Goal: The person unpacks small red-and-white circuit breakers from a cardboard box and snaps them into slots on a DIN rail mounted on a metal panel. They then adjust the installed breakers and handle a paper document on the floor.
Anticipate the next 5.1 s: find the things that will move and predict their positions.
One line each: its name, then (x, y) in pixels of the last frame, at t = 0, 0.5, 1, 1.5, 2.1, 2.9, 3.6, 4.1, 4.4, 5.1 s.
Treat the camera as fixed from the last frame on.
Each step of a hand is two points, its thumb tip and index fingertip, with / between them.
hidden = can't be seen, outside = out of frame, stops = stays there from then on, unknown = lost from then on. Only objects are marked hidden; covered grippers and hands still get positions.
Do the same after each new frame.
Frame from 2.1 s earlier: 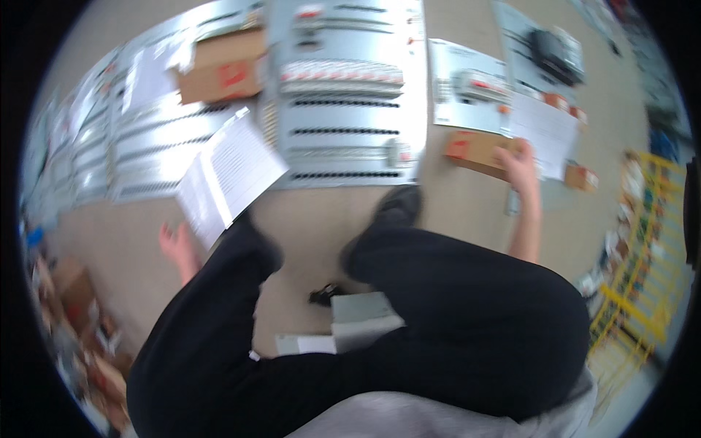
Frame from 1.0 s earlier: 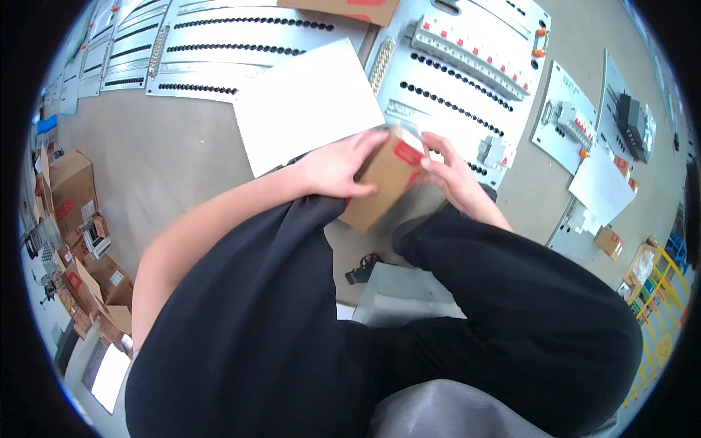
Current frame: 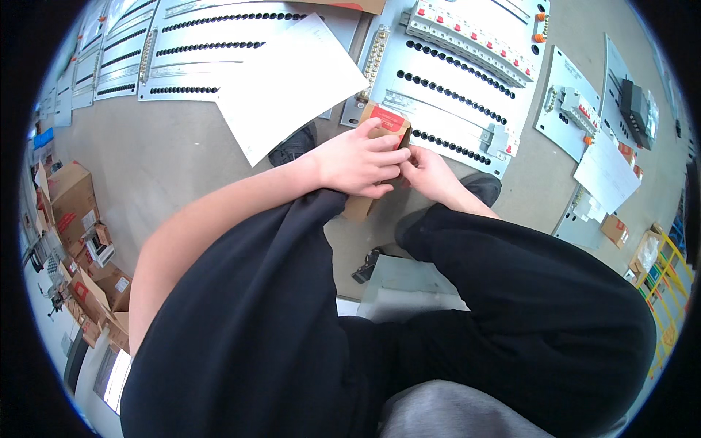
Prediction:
small brown cardboard breaker box: (378, 161) (366, 160) (399, 151) (403, 147) (406, 154) (392, 152) (393, 148) (396, 153) (398, 155) (401, 164)
pair of red-and-white circuit breakers: hidden (438, 140) (438, 140) (438, 140) (438, 140) (438, 140) (436, 183) (486, 109) (444, 73) (401, 94)
left hand: (391, 184)/(394, 167) (330, 167)/(341, 160) (347, 165)/(354, 156) (384, 148)/(385, 117) (349, 149)/(388, 119) (342, 174)/(336, 152) (344, 174)/(339, 153) (342, 179)/(338, 160) (340, 180)/(339, 162) (344, 177)/(345, 162)
right hand: (397, 161)/(395, 163) (390, 152)/(403, 163) (432, 131)/(439, 112) (444, 87)/(448, 96) (469, 172)/(477, 168) (428, 174)/(427, 158) (425, 177)/(423, 155) (468, 118)/(486, 86) (428, 77)/(440, 53) (437, 98)/(441, 87)

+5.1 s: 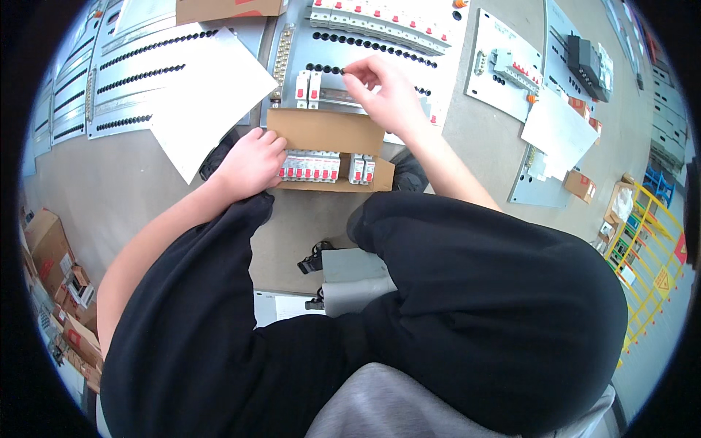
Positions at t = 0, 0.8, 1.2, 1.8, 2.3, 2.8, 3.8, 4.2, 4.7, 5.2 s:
pair of red-and-white circuit breakers: (361, 169) (357, 165) (354, 168) (347, 159) (344, 160) (366, 82) (325, 97) stops
block of four red-and-white circuit breakers: (322, 166) (322, 166) (322, 166) (322, 166) (322, 166) (322, 166) (311, 162) (311, 164) (320, 163) (364, 128)
left hand: (273, 178)/(271, 163) (275, 173)/(271, 162) (275, 173)/(271, 160) (276, 174)/(272, 158) (277, 173)/(272, 158) (276, 175)/(272, 158) (279, 175)/(276, 158) (279, 177)/(277, 159) (279, 175)/(277, 158) (285, 169)/(280, 152)
right hand: (344, 84)/(349, 72) (365, 179)/(367, 171) (366, 173)/(368, 169) (364, 171)/(353, 146) (360, 166)/(353, 150) (375, 97)/(383, 61) (334, 171)/(325, 151) (329, 173)/(321, 149) (322, 177)/(316, 151) (372, 140)/(379, 101)

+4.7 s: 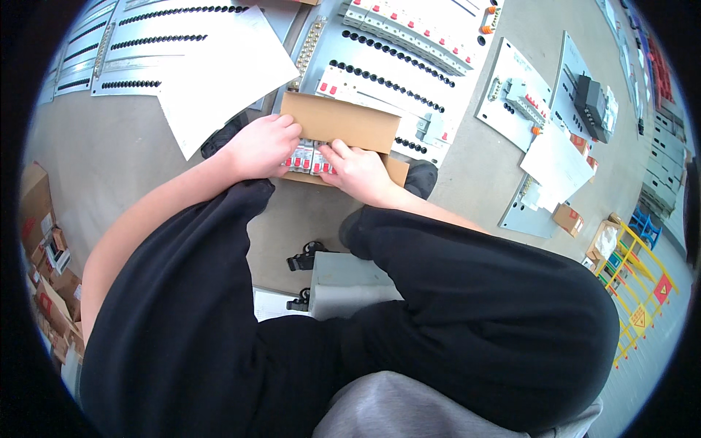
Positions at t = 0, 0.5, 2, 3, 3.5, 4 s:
small brown cardboard breaker box: (337, 143) (337, 148) (339, 176) (496, 210) stops
block of four red-and-white circuit breakers: (326, 161) (384, 131) (369, 106) stops
left hand: (282, 166)/(283, 148) (289, 161)/(288, 143) (279, 170)/(292, 160) (322, 119)/(341, 71) (319, 104)/(331, 70) (329, 116)/(344, 76)
right hand: (325, 175)/(324, 149) (388, 145)/(400, 109) (379, 174)/(387, 168) (498, 242)/(490, 232) (497, 189)/(510, 177) (351, 128)/(363, 85)

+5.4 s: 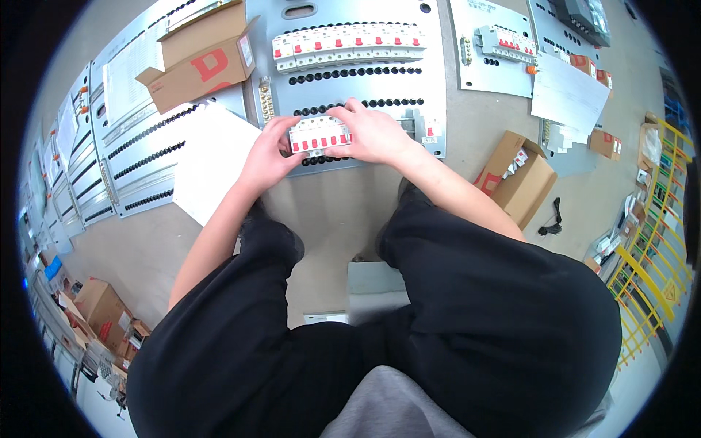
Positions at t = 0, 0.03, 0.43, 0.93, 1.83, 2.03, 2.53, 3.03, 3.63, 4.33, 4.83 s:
left hand: (303, 154)/(298, 119) (303, 154)/(299, 120) (305, 152)/(304, 119) (304, 158)/(289, 126) (307, 158)/(299, 136) (308, 159)/(300, 135) (307, 145)/(291, 113) (323, 121)/(321, 117) (318, 126)/(321, 119) (341, 142)/(339, 118) (343, 140)/(344, 116)
right hand: (332, 154)/(333, 112) (331, 155)/(333, 113) (340, 119)/(337, 111) (381, 130)/(373, 115) (368, 146)/(361, 121) (370, 146)/(365, 121) (372, 113)/(359, 94) (335, 117)/(335, 114) (337, 116)/(334, 115) (356, 145)/(350, 118) (357, 142)/(351, 115)

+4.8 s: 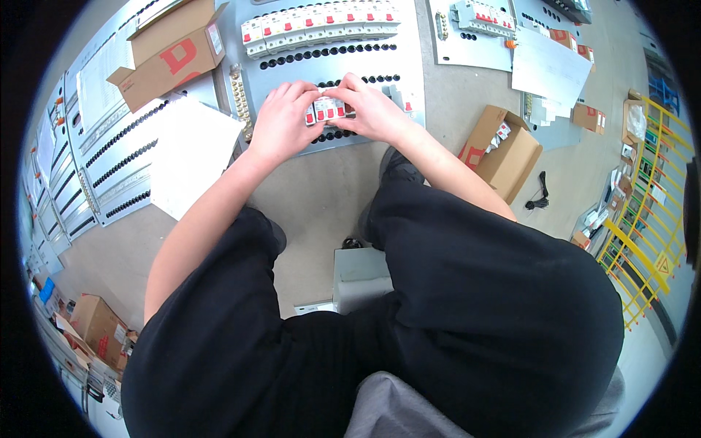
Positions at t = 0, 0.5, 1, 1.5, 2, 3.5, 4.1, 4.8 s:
left hand: (318, 122)/(317, 97) (319, 131)/(316, 110) (317, 131)/(314, 91) (317, 131)/(313, 96) (320, 126)/(321, 98) (320, 126)/(324, 97) (332, 125)/(325, 94) (334, 117)/(334, 88)
right hand: (333, 123)/(325, 96) (338, 135)/(328, 109) (335, 121)/(339, 100) (329, 111)/(343, 108) (326, 106)/(340, 106) (325, 119)/(345, 93) (340, 102)/(341, 85) (342, 100)/(347, 100)

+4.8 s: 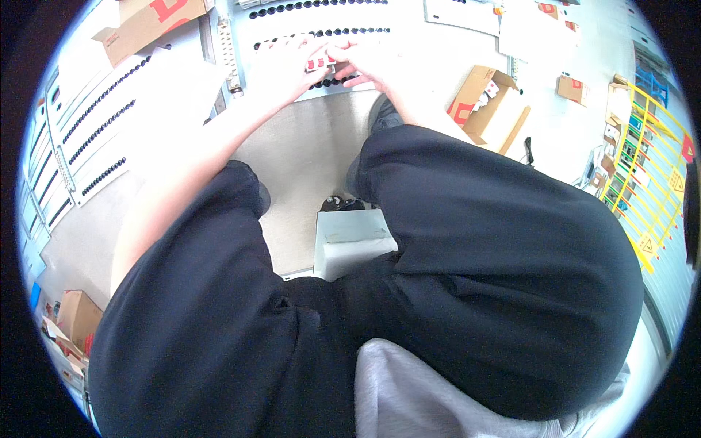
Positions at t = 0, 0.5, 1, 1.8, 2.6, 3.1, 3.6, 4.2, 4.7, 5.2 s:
pair of red-and-white circuit breakers: hidden hidden (266, 69) (266, 69) (266, 69) hidden hidden hidden (285, 69) (280, 73)
block of four red-and-white circuit breakers: (325, 61) (327, 60) (308, 62) (301, 65) (296, 67) hidden hidden hidden hidden (311, 67)
left hand: (319, 68)/(319, 38) (318, 69)/(319, 42) (292, 76)/(291, 49) (282, 79)/(282, 52) (275, 82)/(280, 49) (272, 79)/(277, 52) (259, 84)/(266, 58) (263, 88)/(260, 64) (255, 93)/(248, 53) (262, 114)/(248, 76)
right hand: (328, 49)/(332, 52) (322, 56)/(331, 64) (301, 65)/(308, 39) (293, 70)/(306, 44) (281, 82)/(295, 49) (275, 76)/(291, 53) (262, 84)/(278, 71) (254, 85)/(277, 44) (277, 82)/(282, 48) (319, 86)/(331, 48)

